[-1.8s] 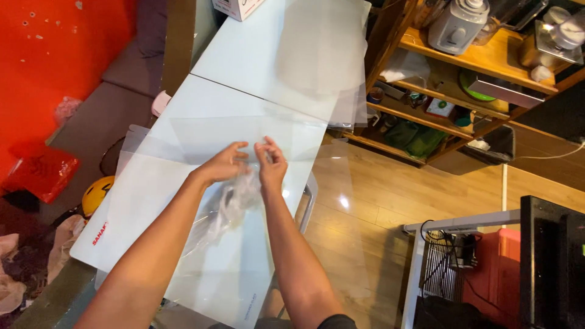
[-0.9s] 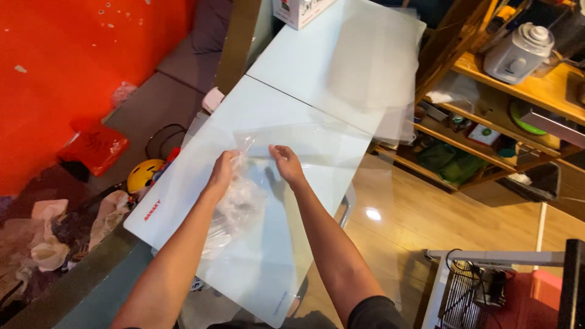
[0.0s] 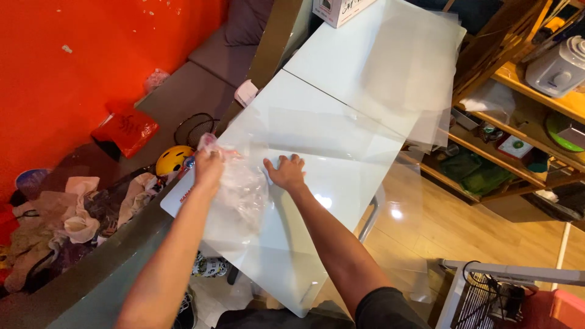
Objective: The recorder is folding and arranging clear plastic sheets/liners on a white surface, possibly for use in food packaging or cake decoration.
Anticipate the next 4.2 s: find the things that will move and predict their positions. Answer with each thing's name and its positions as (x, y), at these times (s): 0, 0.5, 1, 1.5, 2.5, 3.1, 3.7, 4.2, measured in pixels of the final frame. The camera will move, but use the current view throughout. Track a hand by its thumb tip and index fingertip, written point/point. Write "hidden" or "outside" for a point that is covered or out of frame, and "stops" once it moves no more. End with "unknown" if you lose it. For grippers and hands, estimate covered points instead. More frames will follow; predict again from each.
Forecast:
large clear creased plastic sheet: (315, 201) (321, 211) (317, 206) (316, 207) (323, 206) stops
thin crinkled protective film: (238, 183) (244, 189) (239, 203) (241, 202) (245, 205) (245, 212) (249, 206) (252, 197)
left hand: (219, 152)/(224, 154) (238, 162)/(236, 159) (236, 168)/(232, 167) (240, 169)/(226, 154) (247, 167)/(235, 143) (247, 168)/(237, 139) (253, 130)/(250, 133) (245, 130)/(247, 133)
right hand: (263, 165)/(280, 156) (254, 145)/(251, 149) (261, 145)/(256, 141) (257, 140)/(252, 142) (258, 142)/(250, 145) (264, 142)/(257, 145) (262, 150)/(253, 148) (259, 153)/(253, 152)

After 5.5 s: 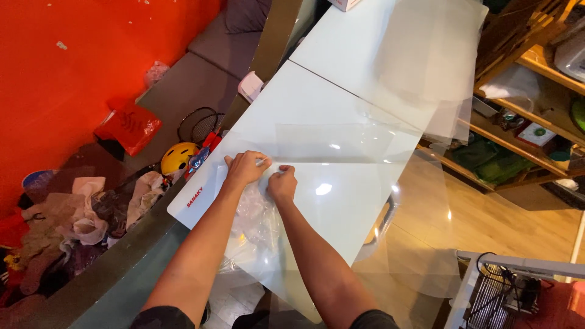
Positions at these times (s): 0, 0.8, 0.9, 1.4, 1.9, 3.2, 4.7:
large clear creased plastic sheet: (334, 210) (332, 211) (333, 210) (332, 201) (331, 189) (334, 184) (328, 178)
thin crinkled protective film: (251, 218) (249, 219) (243, 222) (188, 255) (168, 203) (226, 172) (324, 185)
left hand: (270, 164)/(266, 162) (268, 170)/(261, 174) (262, 182)/(251, 173) (179, 246)/(176, 235) (141, 187)/(145, 189) (213, 156)/(207, 143) (313, 156)/(319, 163)
right hand: (277, 175)/(281, 170) (272, 175)/(286, 163) (273, 173)/(287, 163) (242, 182)/(268, 151) (219, 190)/(223, 179) (226, 195)/(231, 203) (346, 162)/(305, 163)

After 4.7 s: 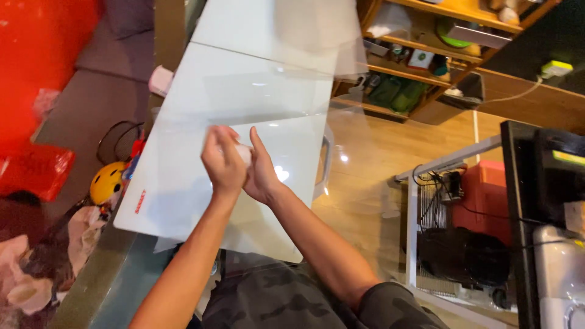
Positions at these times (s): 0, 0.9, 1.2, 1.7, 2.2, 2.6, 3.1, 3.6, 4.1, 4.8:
large clear creased plastic sheet: (256, 160) (256, 160) (256, 160) (256, 160) (255, 153) (257, 152) (260, 154) (254, 153) (249, 160) (242, 151)
thin crinkled protective film: (242, 155) (409, 198) (438, 171) hidden hidden hidden hidden hidden hidden hidden
left hand: (217, 129)/(229, 136) (364, 191)/(363, 179) (311, 198)/(313, 191) (259, 262)/(268, 254) (302, 264)/(307, 229) (281, 232)/(279, 225) (237, 221)/(234, 218) (228, 191)/(208, 186) (211, 190)/(210, 188) (192, 188)/(200, 182)
right hand: (254, 130)/(222, 144) (427, 195)/(409, 192) (458, 171)/(440, 161) (450, 119)/(436, 126) (358, 160)/(358, 152) (380, 163)/(382, 154) (379, 179)/(387, 173) (313, 185)/(315, 172) (214, 192)/(213, 189) (198, 190)/(202, 190)

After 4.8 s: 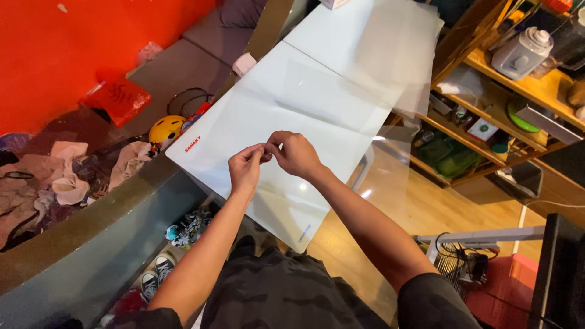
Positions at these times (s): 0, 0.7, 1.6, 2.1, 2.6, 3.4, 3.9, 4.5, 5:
large clear creased plastic sheet: (306, 137) (304, 134) (300, 138) (322, 132) (344, 125) (353, 117) (342, 91) (312, 84) (328, 98)
thin crinkled protective film: hidden hidden (281, 152) (296, 150) (319, 136) (355, 115) (336, 42) (273, 44) (259, 36)
left hand: (260, 147)/(267, 145) (265, 143)/(257, 133) (260, 151)/(264, 151) (291, 132)/(280, 143) (308, 115)/(313, 120) (357, 59)/(363, 88) (303, 12)/(305, 8) (259, 4)/outside (229, 13)/outside
right hand: (268, 147)/(271, 149) (279, 124)/(281, 128) (296, 113)/(299, 114) (343, 96)/(350, 95) (351, 109)/(388, 66) (364, 86)/(358, 53) (414, 6)/(424, 7) (387, 31)/(390, 46) (411, 82)/(409, 94)

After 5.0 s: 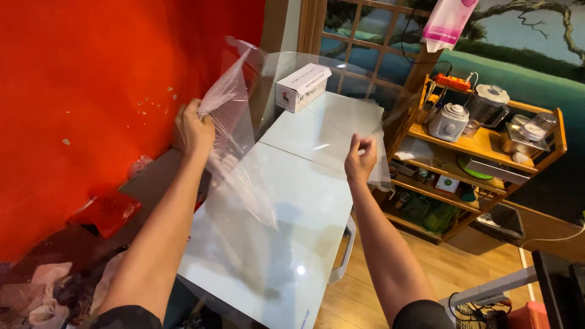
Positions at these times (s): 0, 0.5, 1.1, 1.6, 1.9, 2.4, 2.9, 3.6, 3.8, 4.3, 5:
large clear creased plastic sheet: (297, 160) (262, 181) (273, 166) (289, 165) (289, 169) (287, 164) (278, 152) (277, 158) (275, 154) (308, 116) (253, 157)
thin crinkled protective film: (230, 123) (237, 85) (255, 101) (193, 119) (203, 137) (207, 133) (250, 121) (198, 121) (176, 124) (156, 152) (150, 220)
left hand: (206, 112)/(199, 102) (223, 82)/(229, 79) (252, 106)/(251, 94) (149, 95)/(156, 98) (185, 137)/(185, 120) (191, 110)/(200, 106) (230, 86)/(245, 85) (160, 84)/(157, 80) (132, 88)/(137, 93) (135, 165)/(124, 154) (147, 222)/(150, 219)
right hand: (352, 135)/(355, 144) (317, 172)/(326, 187) (306, 116)/(316, 130) (337, 118)/(347, 131) (351, 114)/(358, 128) (365, 121)/(369, 137) (280, 101)/(295, 84) (305, 98)/(316, 95) (324, 95)/(333, 91) (364, 78)/(378, 76) (249, 130)/(247, 117)

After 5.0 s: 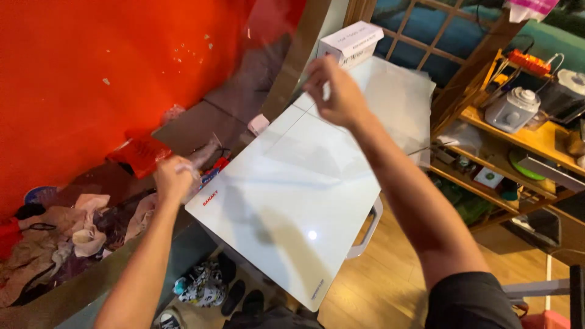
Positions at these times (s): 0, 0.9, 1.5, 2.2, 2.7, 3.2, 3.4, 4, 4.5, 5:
large clear creased plastic sheet: (306, 119) (306, 151) (311, 162) (311, 162) (296, 159) (303, 160) (305, 161) (298, 163) (313, 177) (327, 173)
thin crinkled protective film: (190, 166) (291, 180) (331, 162) (346, 167) (377, 190) (411, 311) (491, 292) (534, 219) stops
left hand: (187, 168)/(190, 165) (289, 188)/(294, 177) (320, 166)/(323, 162) (336, 163)/(340, 149) (333, 157)/(328, 139) (303, 155)/(304, 137) (284, 163)/(286, 149) (280, 151)/(283, 137) (317, 173)/(316, 150) (307, 188)/(296, 147)
right hand: (307, 88)/(309, 73) (302, 152)/(312, 140) (327, 165)/(331, 158) (333, 156)/(320, 146) (369, 180)/(355, 194) (411, 307)/(400, 303) (498, 299)/(485, 291) (459, 244)/(452, 244) (388, 137)/(401, 126) (402, 131)/(404, 133)

